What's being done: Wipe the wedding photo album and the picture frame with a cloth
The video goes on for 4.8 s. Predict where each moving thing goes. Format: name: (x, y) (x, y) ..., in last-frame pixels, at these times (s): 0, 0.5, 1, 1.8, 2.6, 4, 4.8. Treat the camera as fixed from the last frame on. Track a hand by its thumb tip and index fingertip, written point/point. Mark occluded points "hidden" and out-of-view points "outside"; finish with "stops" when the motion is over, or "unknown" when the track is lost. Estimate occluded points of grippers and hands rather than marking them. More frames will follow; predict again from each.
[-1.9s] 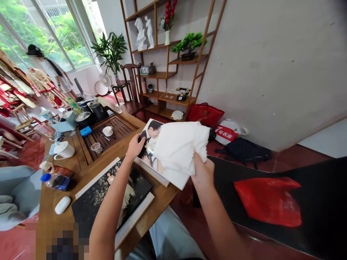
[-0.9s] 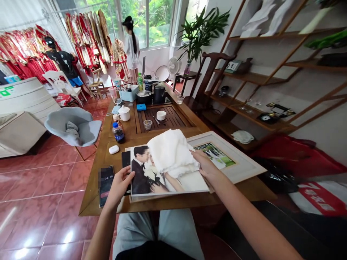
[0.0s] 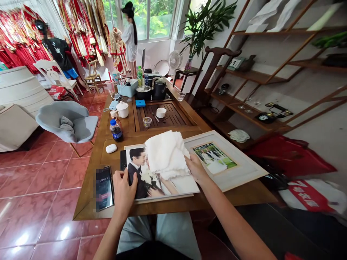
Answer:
white cloth: (167, 154) (189, 150) (169, 170) (175, 167) (171, 172) (213, 176) (173, 171)
left hand: (134, 174)/(133, 170) (134, 174)/(128, 165) (138, 175)/(135, 161) (139, 177)/(136, 161) (140, 177)/(137, 163) (137, 177)/(141, 166) (137, 178)/(142, 168)
right hand: (177, 155)/(177, 153) (196, 156)/(196, 152) (164, 199)/(161, 173) (168, 187)/(160, 166) (166, 195)/(156, 173) (214, 180)/(210, 157) (154, 192)/(157, 164)

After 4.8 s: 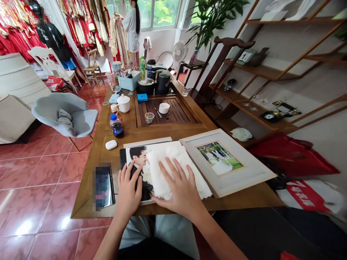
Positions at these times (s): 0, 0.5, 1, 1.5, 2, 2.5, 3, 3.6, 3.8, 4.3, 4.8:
white cloth: (176, 170) (184, 169) (184, 175) (183, 183) (175, 197) (177, 196) (178, 193) (186, 183) (182, 188) (178, 194) (182, 185)
right hand: (155, 192)/(159, 163) (183, 191)/(170, 166) (182, 199)/(166, 176) (178, 206)/(165, 180) (172, 215)/(160, 192) (172, 214)/(161, 193) (174, 210)/(163, 190) (180, 200)/(169, 180) (176, 204)/(165, 184) (176, 205)/(163, 188) (174, 203)/(163, 186)

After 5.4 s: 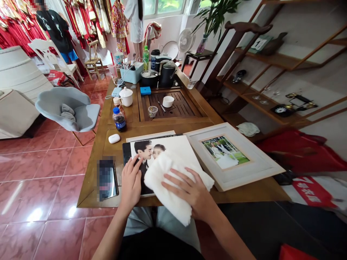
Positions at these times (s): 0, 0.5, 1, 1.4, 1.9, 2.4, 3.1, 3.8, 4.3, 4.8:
white cloth: (177, 182) (169, 191) (176, 183) (178, 181) (180, 167) (172, 162) (168, 155) (184, 148) (196, 172) (197, 172)
left hand: (137, 171)/(143, 159) (136, 170)/(143, 159) (136, 171)/(142, 159) (137, 170)/(143, 159) (143, 173)/(143, 158) stops
right hand: (174, 198)/(160, 185) (171, 201)/(156, 190) (174, 199)/(159, 190) (176, 195)/(162, 184) (177, 181)/(164, 170) (173, 175)/(160, 165) (166, 170)/(151, 156) (186, 164)/(170, 146) (193, 193)/(182, 172) (180, 195)/(177, 164)

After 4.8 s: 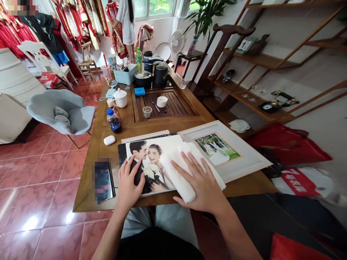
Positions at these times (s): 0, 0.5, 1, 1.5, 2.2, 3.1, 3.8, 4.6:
white cloth: (191, 169) (169, 176) (170, 163) (172, 151) (177, 171) (176, 176) (181, 151) (188, 167)
right hand: (175, 192)/(171, 163) (168, 199)/(149, 173) (167, 177)/(151, 157) (171, 167)/(154, 148) (176, 190)/(155, 166) (174, 198)/(155, 172) (174, 164)/(164, 145) (185, 183)/(168, 158)

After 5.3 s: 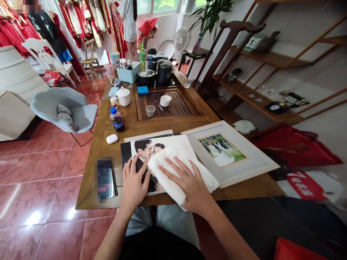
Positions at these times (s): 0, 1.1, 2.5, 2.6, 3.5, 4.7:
white cloth: (181, 173) (186, 161) (170, 153) (171, 152) (181, 168) (187, 177)
right hand: (180, 195)/(160, 168) (183, 174)/(166, 154) (168, 169)/(150, 152) (168, 166)/(151, 149) (180, 185)/(161, 163) (188, 191)/(167, 173)

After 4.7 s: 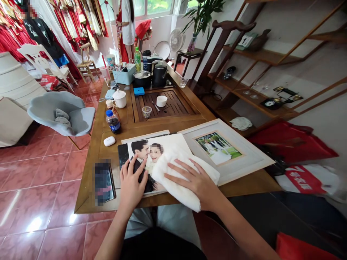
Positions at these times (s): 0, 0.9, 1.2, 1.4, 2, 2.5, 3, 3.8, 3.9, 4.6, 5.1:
white cloth: (183, 177) (176, 171) (203, 164) (229, 152) (233, 157) stops
wedding couple portrait panel: (164, 163) (164, 163) (164, 163) (164, 163) (164, 163) (164, 162) (159, 153) (162, 165) (162, 164) (160, 165) (159, 165)
left hand: (145, 171)/(146, 160) (144, 172)/(146, 160) (145, 171)/(144, 158) (144, 170)/(136, 155) (137, 166)/(129, 155) (134, 161)/(129, 155) (125, 158)/(121, 148) (127, 175)/(129, 177) (127, 175)/(131, 175) (126, 176)/(136, 171) (128, 177)/(134, 172)
right hand: (186, 191)/(165, 173) (175, 186)/(158, 169) (203, 174)/(192, 160) (225, 165)/(213, 146) (196, 156)/(192, 153) (185, 151)/(187, 153) (191, 141)/(191, 138) (193, 156)/(188, 161) (193, 157)/(188, 162) (188, 158)/(185, 161) (183, 157)/(179, 157)

